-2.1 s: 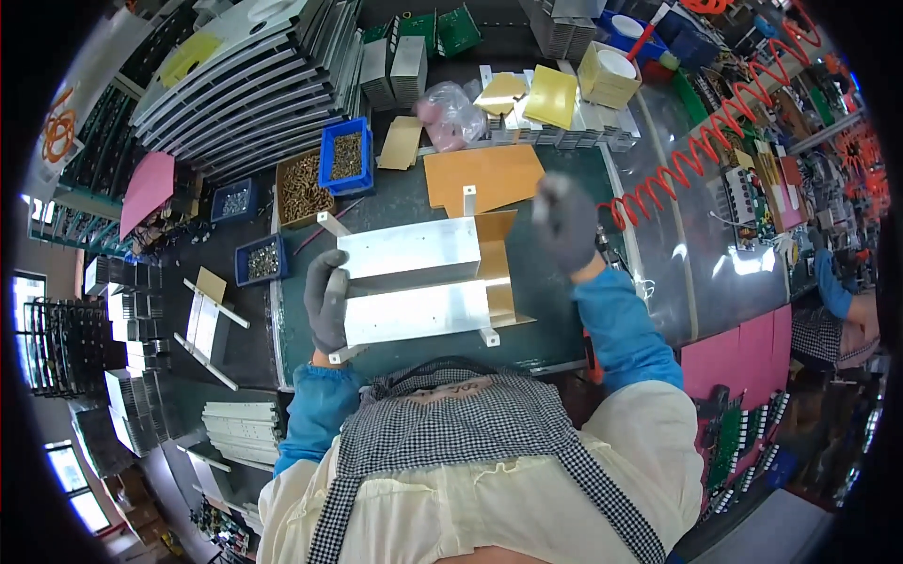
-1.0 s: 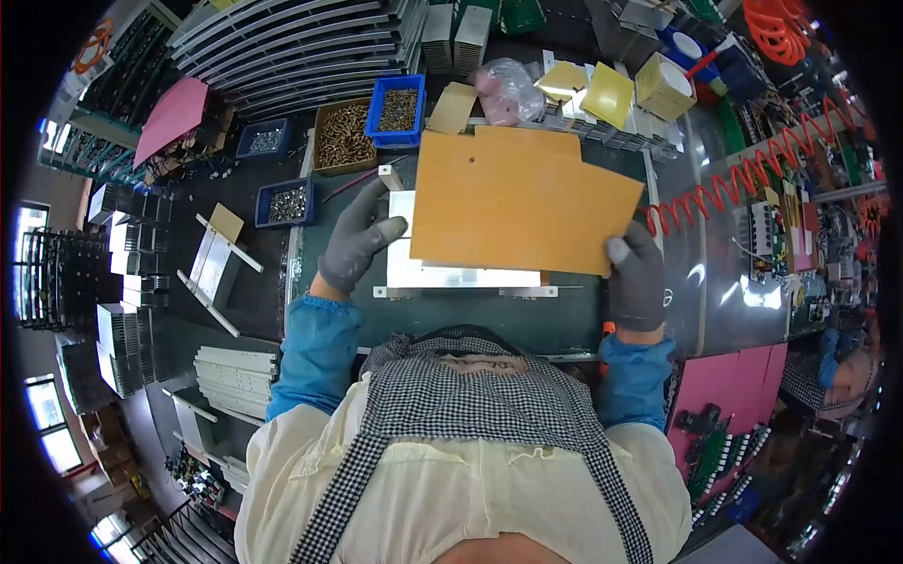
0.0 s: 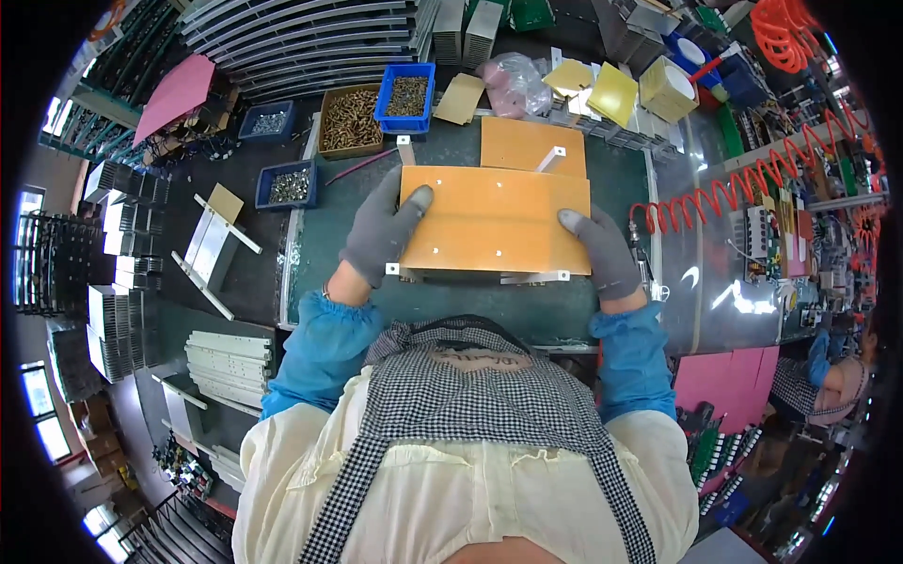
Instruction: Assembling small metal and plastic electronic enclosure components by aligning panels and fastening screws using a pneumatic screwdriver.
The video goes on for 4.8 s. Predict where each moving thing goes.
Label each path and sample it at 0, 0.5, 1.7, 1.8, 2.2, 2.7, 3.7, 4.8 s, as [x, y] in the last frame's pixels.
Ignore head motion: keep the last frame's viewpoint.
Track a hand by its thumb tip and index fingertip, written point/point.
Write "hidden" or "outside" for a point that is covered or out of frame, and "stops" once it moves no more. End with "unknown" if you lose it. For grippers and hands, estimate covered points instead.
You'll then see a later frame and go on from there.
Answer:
silver pneumatic screwdriver: [639, 258] [639, 258] [639, 258] [639, 258] [642, 264] [750, 272] [612, 175] [545, 91]
left hand: [425, 196]/[420, 176] [414, 197]/[416, 174] [390, 195]/[401, 180] [347, 200]/[367, 189] [350, 211]/[361, 195] [326, 193]/[341, 177] [373, 185]/[392, 175] [419, 222]/[418, 190]
right hand: [566, 216]/[552, 204] [566, 215]/[551, 200] [612, 215]/[610, 198] [646, 225]/[655, 212] [634, 283]/[658, 263] [770, 268]/[762, 220] [599, 124]/[629, 68] [491, 97]/[504, 72]

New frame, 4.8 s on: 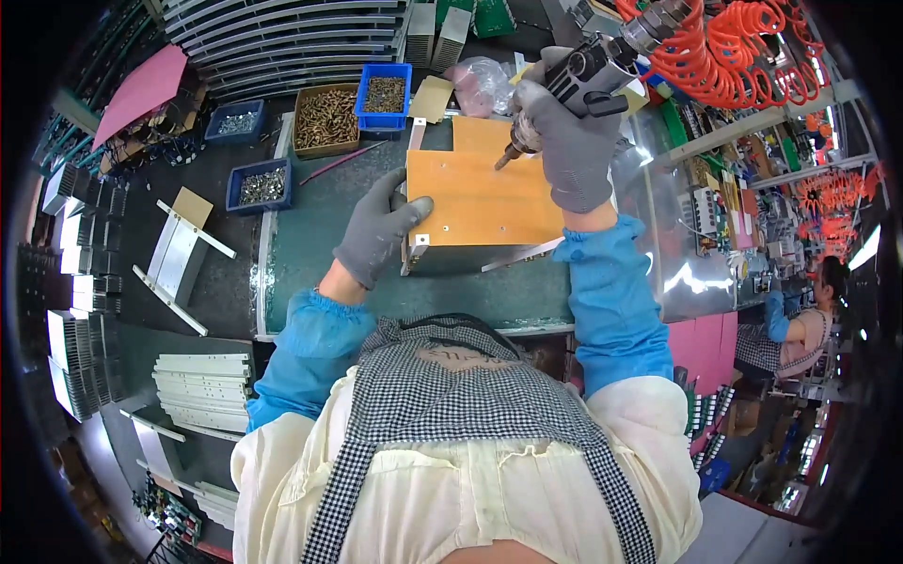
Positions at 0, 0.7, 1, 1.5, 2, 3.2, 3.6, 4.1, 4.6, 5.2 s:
silver pneumatic screwdriver: [578, 82] [574, 73] [577, 79] [622, 131] [540, 136] [551, 156] [520, 136] [567, 160] [576, 142] [562, 153]
left hand: [425, 204]/[413, 178] [425, 197]/[407, 179] [425, 201]/[408, 180] [357, 197]/[371, 177] [362, 185]/[381, 181] [383, 202]/[398, 197] [386, 201]/[410, 193] [368, 200]/[384, 187] [375, 193]/[396, 184] [374, 189]/[399, 196]
right hand: [528, 83]/[538, 65] [532, 81]/[541, 46] [548, 71]/[565, 49] [631, 99]/[640, 62] [526, 104]/[551, 48] [477, 167]/[497, 106] [445, 163]/[460, 103] [487, 161]/[491, 85] [575, 108]/[596, 54] [561, 120]/[584, 66]

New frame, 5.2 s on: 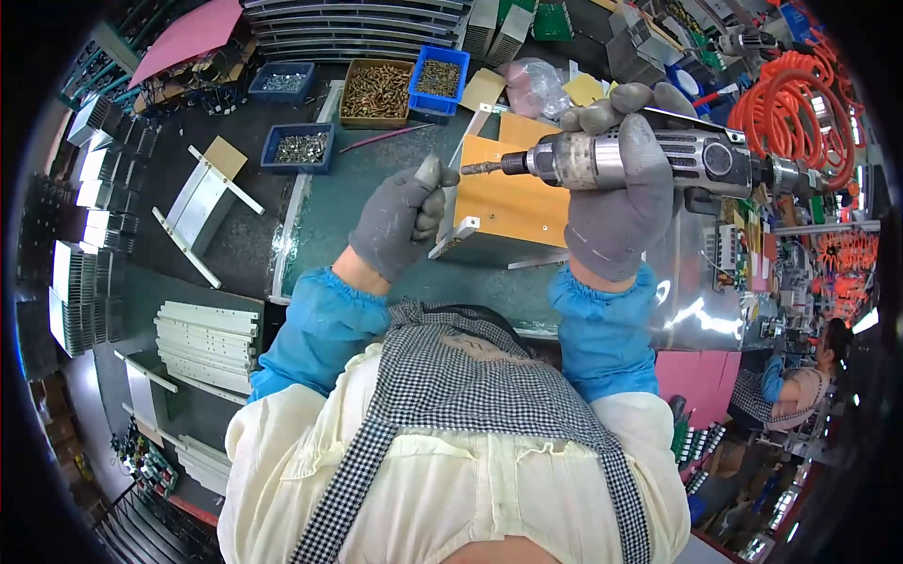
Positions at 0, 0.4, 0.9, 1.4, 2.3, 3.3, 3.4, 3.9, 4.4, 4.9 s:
silver pneumatic screwdriver: [638, 161] [630, 160] [646, 131] [602, 93] [569, 63] [622, 122] [630, 123] [692, 179] [682, 193] [723, 194]
left hand: [428, 164]/[451, 176] [429, 157]/[448, 165] [414, 154]/[442, 157] [427, 171]/[443, 160] [446, 158]/[458, 162] [446, 156]/[460, 180] [446, 167]/[460, 181] [438, 156]/[448, 160] [451, 173]/[460, 173] [453, 178]/[458, 181]
right hand: [638, 130]/[663, 86] [621, 126]/[654, 83] [612, 95]/[651, 69] [559, 71]/[584, 56] [525, 53]/[546, 27] [615, 86]/[637, 62] [627, 85]/[638, 70] [663, 150]/[687, 125] [620, 171]/[652, 141] [667, 166]/[688, 133]

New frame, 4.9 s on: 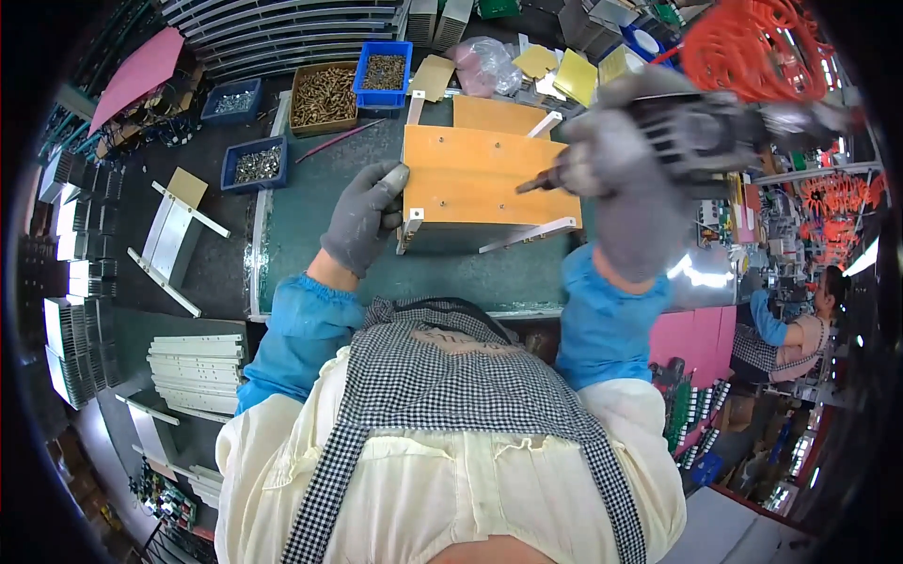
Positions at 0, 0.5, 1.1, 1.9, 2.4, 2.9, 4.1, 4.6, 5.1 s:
double aluminium heatsink assembly with four posts: [461, 237] [461, 237] [438, 241] [512, 238] [663, 266] [657, 200] hidden hidden [675, 195]
orange panel with four holes: [488, 176] [488, 176] [459, 184] [556, 188] [701, 255] [693, 187] hidden hidden [709, 187]
silver pneumatic screwdriver: [677, 141] [598, 200] [551, 247] stops
aluminium heatsink with two white posts: [152, 434] [152, 434] [152, 434] hidden hidden hidden [133, 448] [107, 466] [106, 506]
left hand: [402, 170]/[410, 171] [378, 225]/[378, 213] [382, 251]/[391, 234] [444, 222]/[452, 205] [644, 218]/[635, 228] [532, 203]/[536, 193] [160, 413]/[175, 427] [124, 445]/[130, 445] [75, 410]/[91, 420]
right hand: [612, 120]/[632, 81] [574, 206]/[590, 204] [586, 231]/[586, 210] [639, 261]/[633, 251] [735, 299]/[732, 293] [702, 222]/[705, 217] [573, 130]/[579, 126] [435, 123]/[435, 114] [307, 320]/[278, 281]

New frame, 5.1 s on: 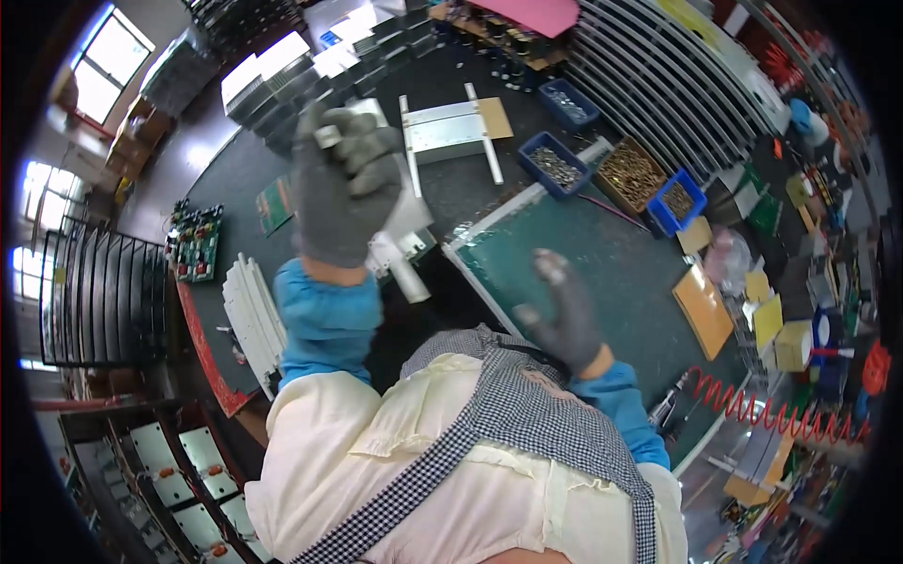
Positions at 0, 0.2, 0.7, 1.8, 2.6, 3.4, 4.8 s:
aluminium heatsink with two white posts: [388, 197] [579, 203] [680, 299] [749, 437] [731, 392] [689, 354] [683, 361]
aluminium heatsink with two white posts: [446, 133] [446, 133] [446, 133] [485, 118] [646, 321] stops
left hand: [313, 111]/[325, 136] [524, 140]/[534, 165] [464, 175]/[454, 152] [491, 96]/[471, 82] [653, 260]/[636, 268] [649, 266]/[635, 265] [617, 291]/[611, 290]
right hand: [529, 302]/[548, 260] [562, 316]/[600, 276] [712, 357]/[704, 346] [659, 364]/[661, 364] [680, 428]/[672, 404] [667, 355]/[670, 359] [665, 360]/[668, 358]

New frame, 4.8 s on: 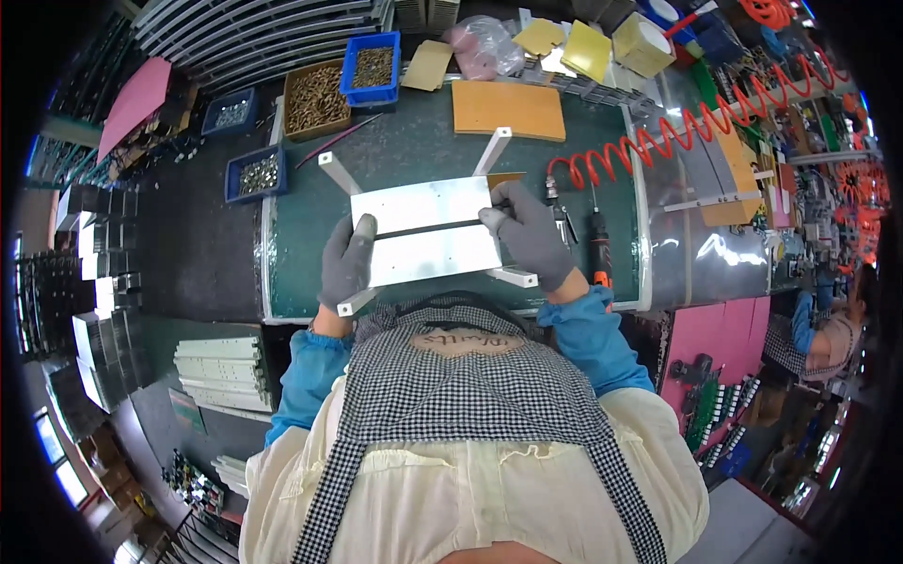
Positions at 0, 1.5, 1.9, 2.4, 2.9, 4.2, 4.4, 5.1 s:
aluminium heatsink with two white posts: [435, 255] [424, 244] [448, 250] [430, 280] [430, 280] [438, 276] stops
aluminium heatsink with two white posts: [422, 203] [421, 185] [421, 185] [421, 185] [421, 185] [422, 176] stops
orange panel with four holes: [508, 110] [504, 99] [585, 60] [443, 220] stops
left hand: [368, 220]/[374, 214] [341, 216]/[341, 215] [358, 219]/[365, 215] [365, 229]/[366, 208] [380, 216]/[373, 205] [378, 217]/[377, 204] stops
right hand: [487, 213]/[492, 205] [539, 116]/[571, 106] [632, 142]/[620, 128] [525, 243]/[515, 234] [520, 206]/[508, 201] [506, 203]/[496, 194] stops

